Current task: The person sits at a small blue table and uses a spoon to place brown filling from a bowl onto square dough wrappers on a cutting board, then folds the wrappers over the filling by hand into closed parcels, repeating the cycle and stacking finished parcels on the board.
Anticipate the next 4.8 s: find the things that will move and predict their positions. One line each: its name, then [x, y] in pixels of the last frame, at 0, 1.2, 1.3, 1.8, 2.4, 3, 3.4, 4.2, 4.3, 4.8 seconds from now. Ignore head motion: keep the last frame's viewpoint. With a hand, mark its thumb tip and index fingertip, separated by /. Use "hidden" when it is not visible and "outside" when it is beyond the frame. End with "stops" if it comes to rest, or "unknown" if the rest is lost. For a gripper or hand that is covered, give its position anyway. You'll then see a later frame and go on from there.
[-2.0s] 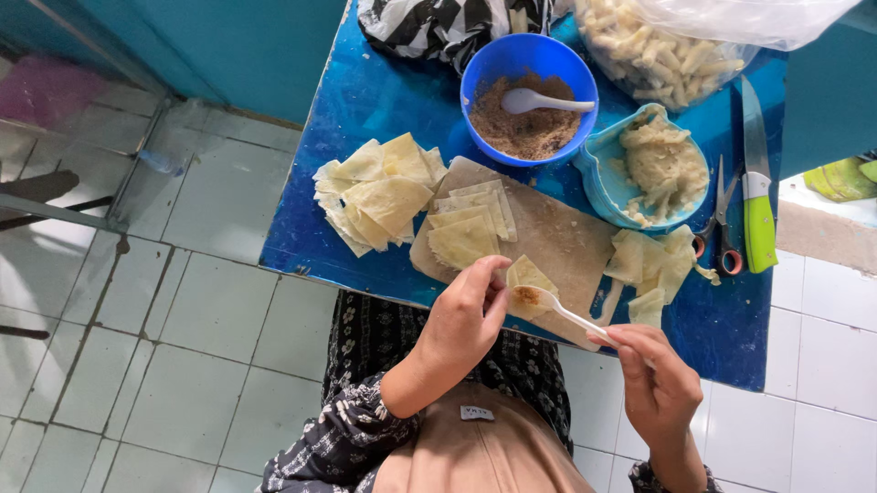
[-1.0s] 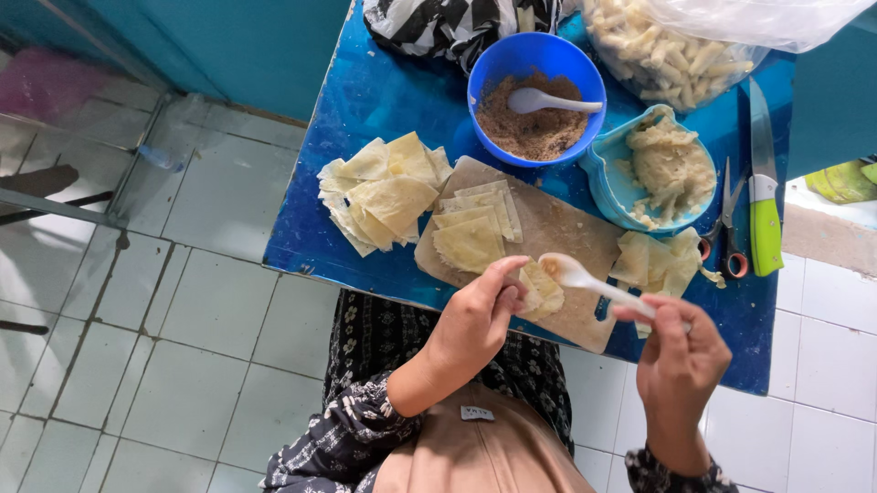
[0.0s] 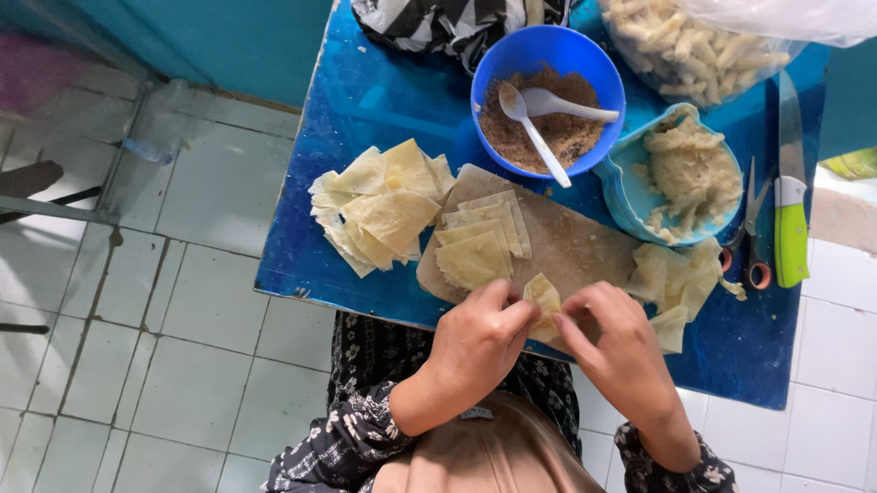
left hand: [529, 320]/[530, 315] [533, 314]/[524, 309] [533, 316]/[523, 309] [532, 313]/[523, 308] [517, 318]/[525, 304] [537, 305]/[538, 257] [530, 290]/[536, 235] [532, 318]/[547, 290] [534, 318]/[546, 297] [532, 319]/[537, 300]
right hand: [559, 322]/[571, 314] [548, 311]/[556, 306] [546, 316]/[553, 308] [551, 318]/[550, 307] [548, 321]/[548, 305] [551, 314]/[551, 285] [555, 301]/[552, 274] [565, 305]/[543, 297] [562, 305]/[540, 301] [552, 308]/[531, 305]

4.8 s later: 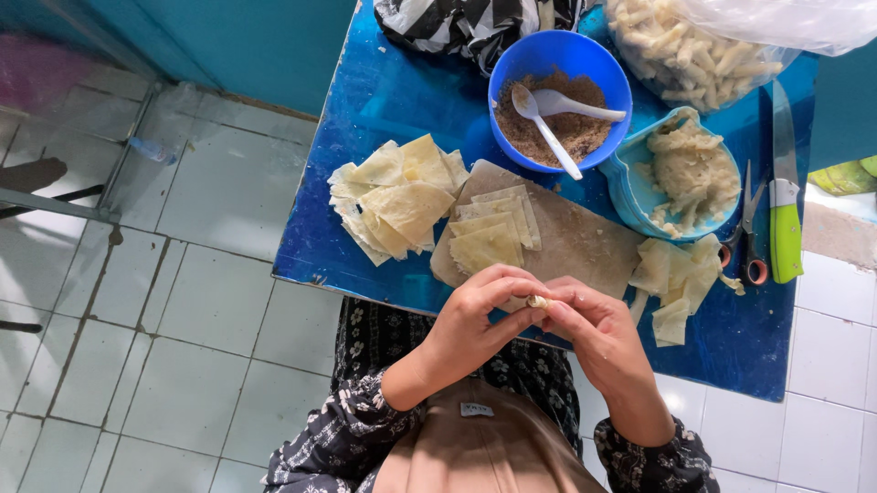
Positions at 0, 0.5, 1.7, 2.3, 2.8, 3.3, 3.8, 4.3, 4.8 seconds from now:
pale yellow dough wrapper: [537, 303] [546, 323] [583, 237] [587, 233] [692, 173] hidden hidden hidden hidden
pale yellow dough wrapper: [485, 248] [485, 248] [485, 248] [485, 248] [485, 248] [485, 248] [502, 265] [551, 288] [551, 288]
left hand: [539, 313]/[544, 294] [543, 331]/[553, 306] [516, 309]/[523, 278] [511, 303]/[518, 274] [500, 292]/[507, 264] [475, 237]/[478, 218] [474, 227]/[469, 225] [523, 292]/[508, 279] [479, 255]/[476, 232]
right hand: [556, 305]/[536, 302] [564, 326]/[553, 313] [587, 247]/[589, 239] [599, 247]/[593, 228] [701, 172]/[712, 162] unknown

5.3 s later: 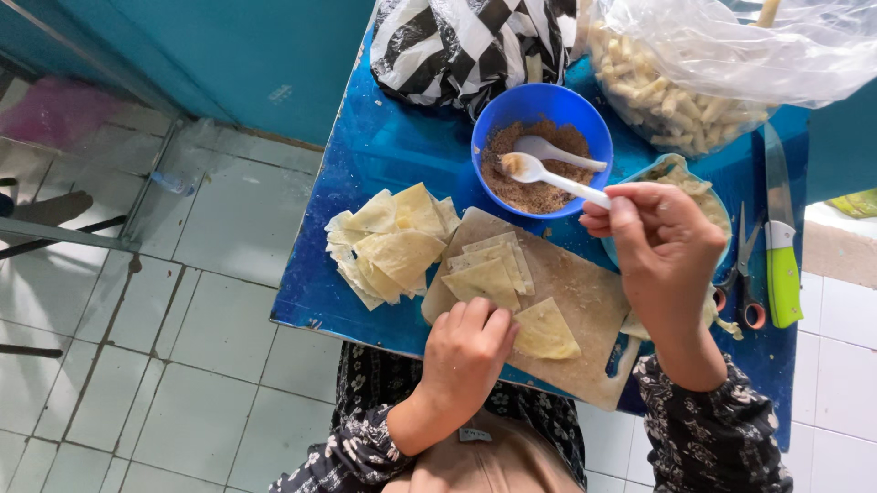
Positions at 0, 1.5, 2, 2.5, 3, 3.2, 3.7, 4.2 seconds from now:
white plastic spoon: [559, 182] [606, 268] [550, 174] stops
left hand: [512, 331]/[505, 322] [530, 321]/[524, 316] [536, 335]/[532, 327] [534, 339]/[528, 325] [522, 348]/[545, 322] [524, 349]/[536, 334] [516, 350]/[533, 333] [528, 341]/[521, 331]
right hand: [620, 196]/[610, 190] [637, 328]/[644, 321] [601, 307]/[610, 304] [574, 336]/[578, 320] [558, 352]/[561, 337] [557, 360]/[556, 341] [552, 343]/[557, 335] [552, 335]/[559, 329]

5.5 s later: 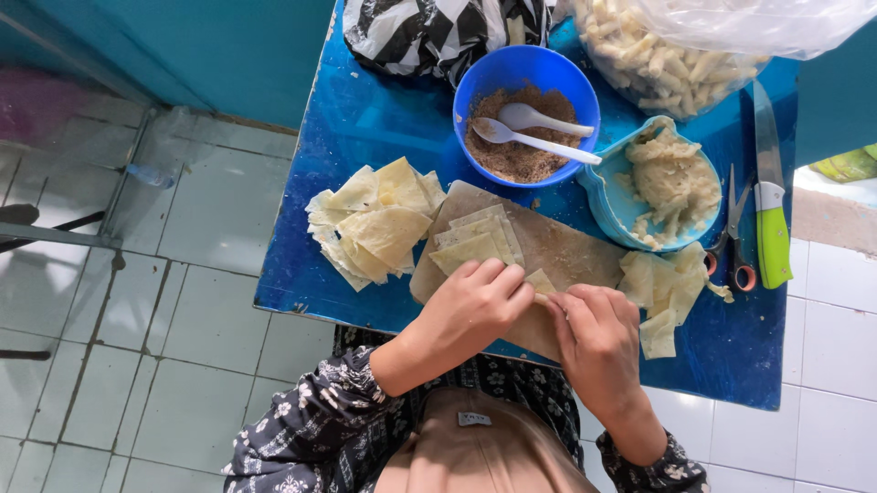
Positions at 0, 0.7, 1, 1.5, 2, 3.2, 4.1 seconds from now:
pale yellow dough wrapper: [540, 288] [537, 284] [545, 287] [557, 252] hidden hidden hidden
left hand: [510, 307]/[518, 296] [518, 313]/[536, 280] [531, 305]/[537, 263] [480, 262]/[463, 209] [464, 236]/[459, 231] [522, 293]/[521, 288] [520, 298]/[510, 299]
right hand: [552, 310]/[555, 296] [547, 303]/[549, 281] [548, 302]/[554, 270] [580, 260]/[581, 239] [766, 45]/[776, 24] [569, 139]/[587, 127] [579, 162]/[570, 157]

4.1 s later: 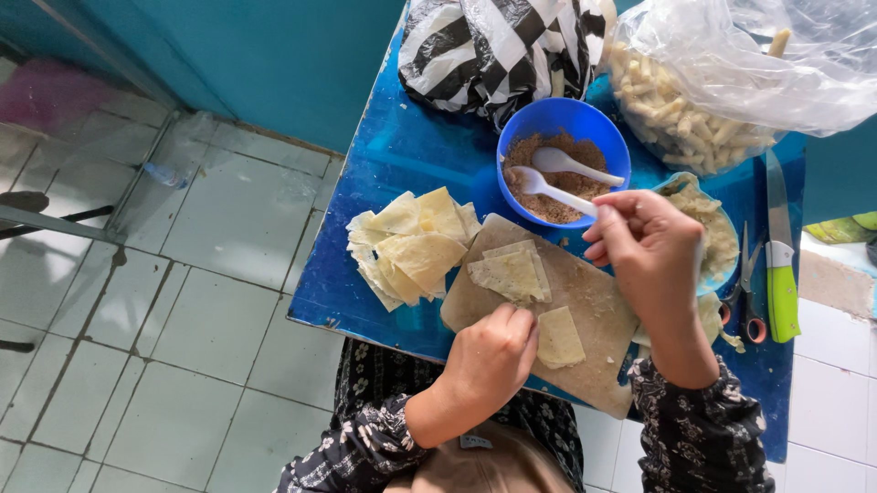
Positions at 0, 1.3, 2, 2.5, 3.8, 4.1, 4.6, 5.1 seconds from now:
white plastic spoon: [567, 199] [616, 218] [585, 355] [587, 348] [570, 191] stops
left hand: [535, 331]/[525, 331] [528, 324]/[517, 323] [524, 323]/[522, 316] [529, 329]/[525, 321] [540, 345]/[530, 336] [538, 343]/[541, 321] [533, 364]/[535, 344] [530, 344]/[533, 335]
right hand: [604, 207]/[595, 202] [684, 236]/[669, 231] [633, 395]/[632, 379] [636, 387]/[630, 372] [574, 346]/[580, 336] [554, 340]/[562, 328] [555, 354]/[559, 345] [551, 345]/[558, 339]

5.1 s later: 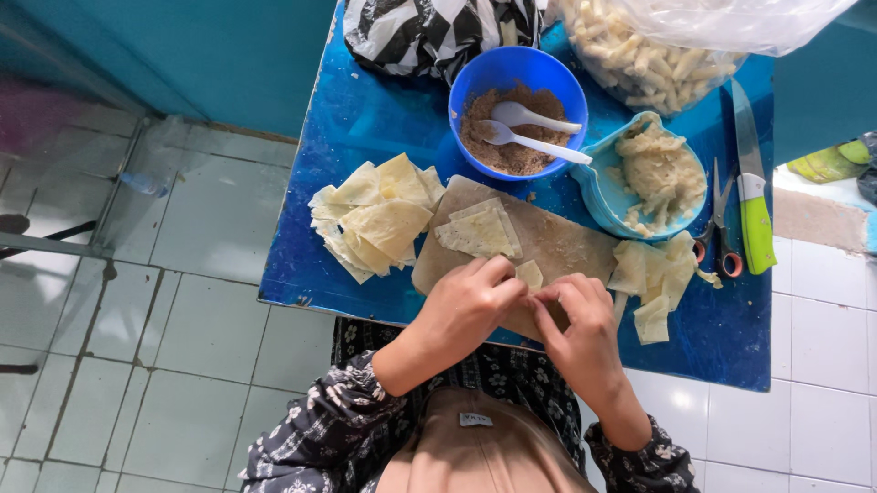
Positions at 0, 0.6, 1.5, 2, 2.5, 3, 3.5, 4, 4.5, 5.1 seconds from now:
pale yellow dough wrapper: [529, 282] [532, 280] [531, 277] [523, 268] [516, 260] outside hidden hidden hidden hidden
pale yellow dough wrapper: [474, 234] [474, 234] [474, 234] [474, 234] [474, 234] [474, 234] [487, 228] [537, 287] stops
left hand: [512, 304]/[515, 295] [525, 288]/[512, 282] [508, 291]/[522, 271] [514, 287]/[550, 239] [485, 253]/[485, 199] [467, 233]/[465, 197] [471, 200]/[461, 198] [489, 252]/[477, 241] [523, 284]/[514, 283] [509, 297]/[507, 277]
right hand: [535, 304]/[541, 297] [538, 296]/[540, 286] [533, 296]/[540, 279] [542, 289]/[545, 260] [543, 271]/[545, 251] outside [507, 268]/[499, 254] [571, 294]/[565, 266] [542, 137]/[544, 125] [579, 132]/[559, 133]

